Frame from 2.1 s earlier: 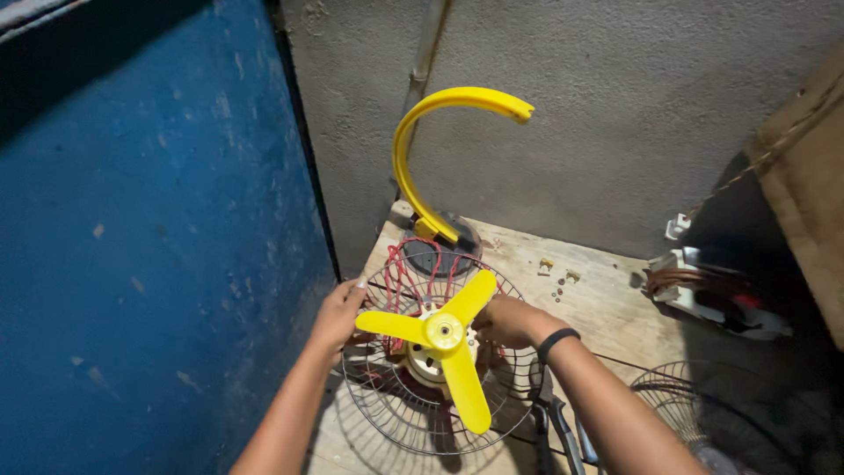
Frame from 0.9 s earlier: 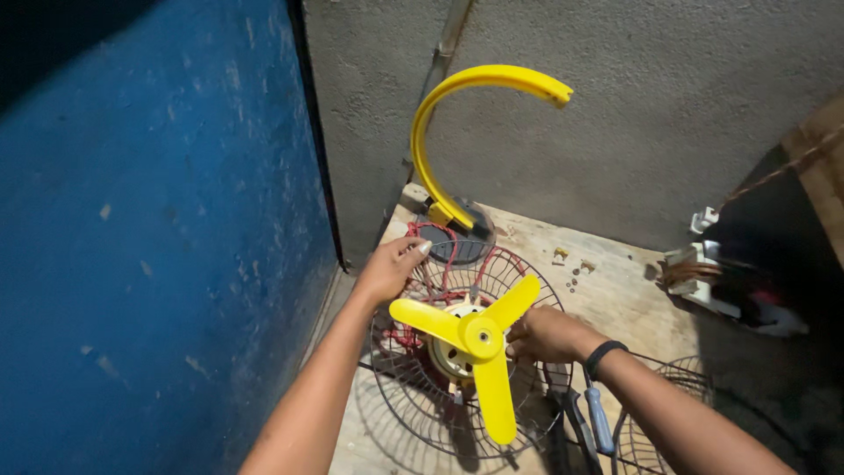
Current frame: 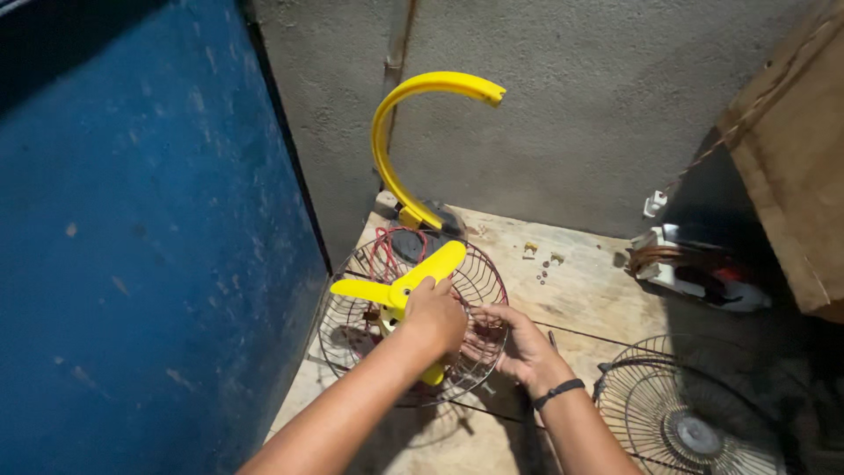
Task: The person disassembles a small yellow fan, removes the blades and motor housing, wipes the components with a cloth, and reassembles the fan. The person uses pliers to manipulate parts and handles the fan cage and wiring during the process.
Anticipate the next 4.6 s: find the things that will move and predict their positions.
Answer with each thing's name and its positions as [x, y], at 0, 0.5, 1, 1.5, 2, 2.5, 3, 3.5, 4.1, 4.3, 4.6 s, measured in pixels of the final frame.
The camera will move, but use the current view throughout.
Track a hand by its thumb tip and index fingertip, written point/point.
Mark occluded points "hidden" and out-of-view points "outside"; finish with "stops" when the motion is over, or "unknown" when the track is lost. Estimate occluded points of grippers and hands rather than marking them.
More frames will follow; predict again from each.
fan head with yellow blades, motor and rear cage: [411, 314] [409, 320] [410, 320] [417, 320] [414, 319] [421, 316] [425, 321] [439, 333] [439, 316] [442, 324] [464, 323]
left hand: [443, 357]/[444, 334] [444, 353]/[444, 344] [448, 334]/[446, 327] [372, 299]/[336, 267] [338, 293]/[349, 289] [336, 297]/[375, 309] [344, 305]/[374, 308] [370, 329]/[386, 308] [394, 335]/[411, 283] [398, 340]/[416, 289] [432, 327]/[444, 275]
right hand: [488, 306]/[478, 314] [480, 312]/[478, 327] [478, 311]/[472, 318] [485, 325]/[501, 301] [465, 329]/[464, 320] [466, 317]/[472, 317] [466, 328]/[465, 320] [516, 324]/[519, 318] [538, 295]/[519, 295] [543, 306]/[527, 303] [544, 316]/[562, 297]

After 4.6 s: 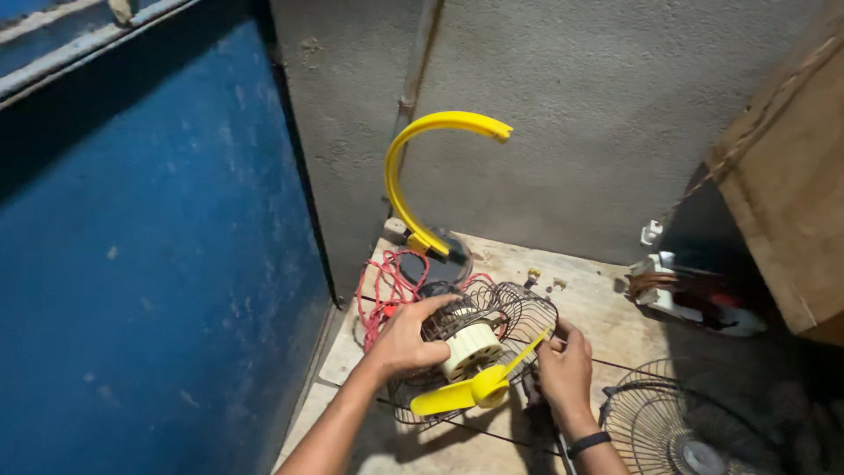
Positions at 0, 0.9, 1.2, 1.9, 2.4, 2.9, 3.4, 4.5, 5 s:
fan head with yellow blades, motor and rear cage: [470, 346] [469, 345] [470, 345] [456, 341] [448, 342] [445, 318] stops
left hand: [440, 348]/[450, 299] [451, 343]/[462, 292] [448, 341]/[460, 291] [441, 331]/[453, 285] [449, 326]/[453, 285] [410, 302]/[422, 268] [401, 299]/[409, 266] [390, 308]/[377, 293] [592, 404]/[595, 363]
right hand: [545, 339]/[562, 321] [502, 323]/[500, 337] [501, 326]/[514, 335] [474, 327]/[480, 329] [458, 321]/[462, 319] [527, 369]/[532, 351] [560, 378]/[567, 364] [619, 401]/[640, 379] [745, 395]/[785, 388]

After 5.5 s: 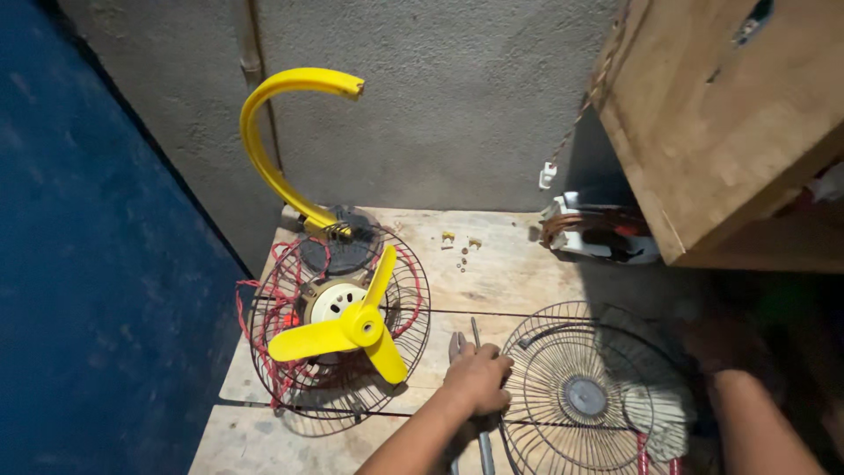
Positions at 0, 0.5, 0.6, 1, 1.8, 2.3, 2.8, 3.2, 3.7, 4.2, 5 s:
round wire front grille with black rim: [584, 397] [578, 398] [583, 401] [579, 402] [594, 408] [534, 404] stops
pale green cloth: [659, 389] [655, 388] [658, 387] [649, 372] [648, 356] [380, 399] [416, 398] [374, 392] [387, 395] [404, 407] [405, 419]
left hand: [504, 398]/[508, 365] [503, 402]/[517, 359] [504, 398]/[523, 355] [512, 388]/[532, 350] [521, 390]/[523, 331] [516, 402]/[520, 355] [276, 324]/[261, 304] [310, 317]/[264, 274] [319, 333]/[296, 271] [329, 341]/[310, 303] [326, 340]/[307, 297]
right hand: [676, 313]/[697, 306] [664, 323]/[671, 308] [657, 331]/[658, 313] [671, 309]/[677, 294] [731, 284]/[721, 285] [498, 317]/[514, 276] [499, 308]/[490, 296] [396, 331]/[406, 307] [429, 350]/[430, 322] [393, 388]/[406, 359] [416, 413]/[421, 389]

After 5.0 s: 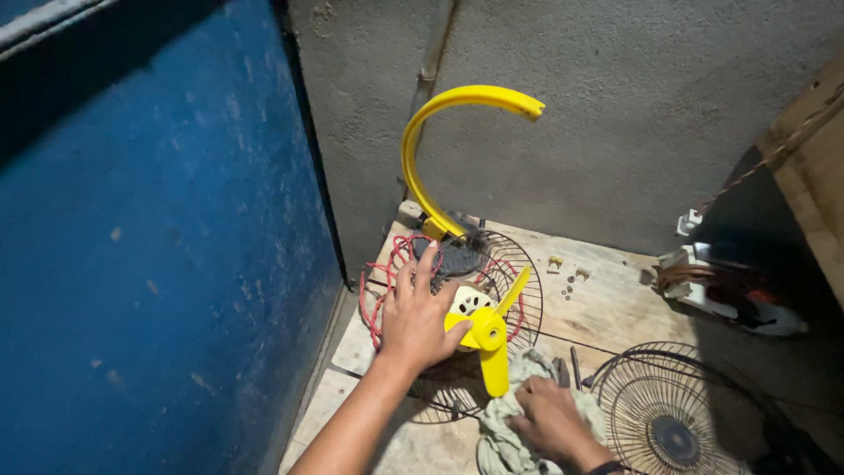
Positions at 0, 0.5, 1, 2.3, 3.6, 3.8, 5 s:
pale green cloth: [525, 420] [528, 365] [543, 411] [516, 325] [525, 385] [532, 411] [519, 331]
left hand: [466, 327]/[455, 282] [439, 311]/[453, 278] [442, 313]/[454, 280] [457, 343]/[446, 304] [464, 304]/[452, 277] [459, 300]/[450, 277] [448, 332]/[416, 239]
right hand: [513, 416]/[519, 394] [471, 357]/[476, 325] [489, 420]/[493, 399] [483, 325]/[487, 299] [469, 391]/[468, 369] [491, 416]/[494, 403] [505, 331]/[509, 308]

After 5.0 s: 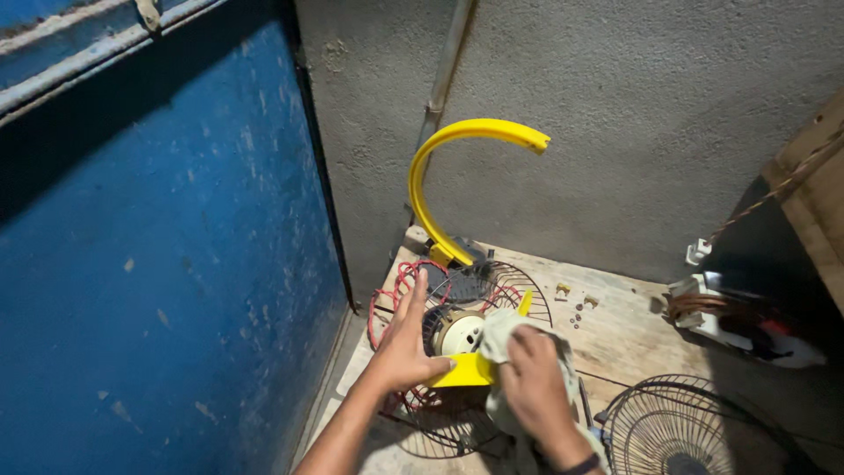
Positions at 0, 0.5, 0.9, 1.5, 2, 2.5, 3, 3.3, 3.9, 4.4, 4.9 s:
fan head with yellow blades, motor and rear cage: [462, 343] [476, 349] [487, 370] [483, 400] [448, 412] [460, 410] [448, 398] [438, 383] [453, 360] [432, 354] [432, 355]
pale green cloth: [521, 363] [580, 430] [614, 435] outside outside outside outside outside outside stops
pliers with dark grey handles: [566, 406] [566, 406] [566, 406] [566, 406] [566, 406] hidden hidden hidden [568, 418] [558, 417] [589, 407]
left hand: [449, 365]/[416, 270] [441, 306]/[433, 291] [463, 340]/[486, 312] [439, 353]/[446, 323] [370, 407]/[352, 384] [418, 394]/[389, 323] [426, 387]/[405, 293] [399, 362]/[391, 287] [428, 315]/[415, 262] [396, 320]/[379, 268] [395, 325]/[372, 272]
right hand: [507, 363]/[510, 340] [636, 416]/[629, 399] [651, 375]/[637, 359] [549, 461]/[542, 431] outside/[500, 463] [594, 411]/[574, 384] [550, 407]/[533, 385] outside/[542, 450] [569, 414]/[576, 423] [558, 411]/[569, 411] [577, 385]/[590, 387]

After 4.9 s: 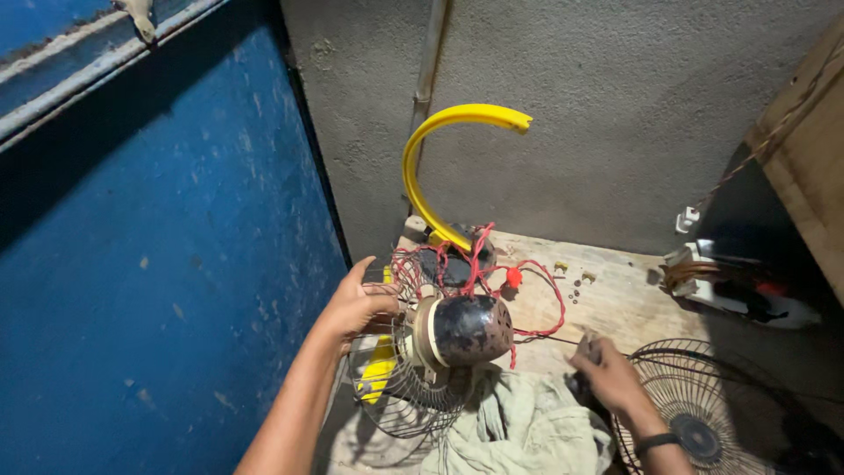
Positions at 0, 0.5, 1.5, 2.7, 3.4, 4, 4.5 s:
pliers with dark grey handles: [587, 376] [601, 370] [531, 328] [496, 333] [539, 402] [540, 352] [512, 310]
left hand: [395, 305]/[371, 259] [400, 303]/[371, 259] [407, 312]/[390, 265] [390, 312]/[363, 269] [411, 299]/[379, 258] [427, 293]/[416, 261] [427, 291]/[406, 252]
right hand: [574, 356]/[587, 358] [646, 335]/[638, 330] [574, 307]/[565, 301] [481, 323]/[494, 302] [543, 404]/[509, 387] [542, 385]/[532, 332] [529, 318]/[497, 272]

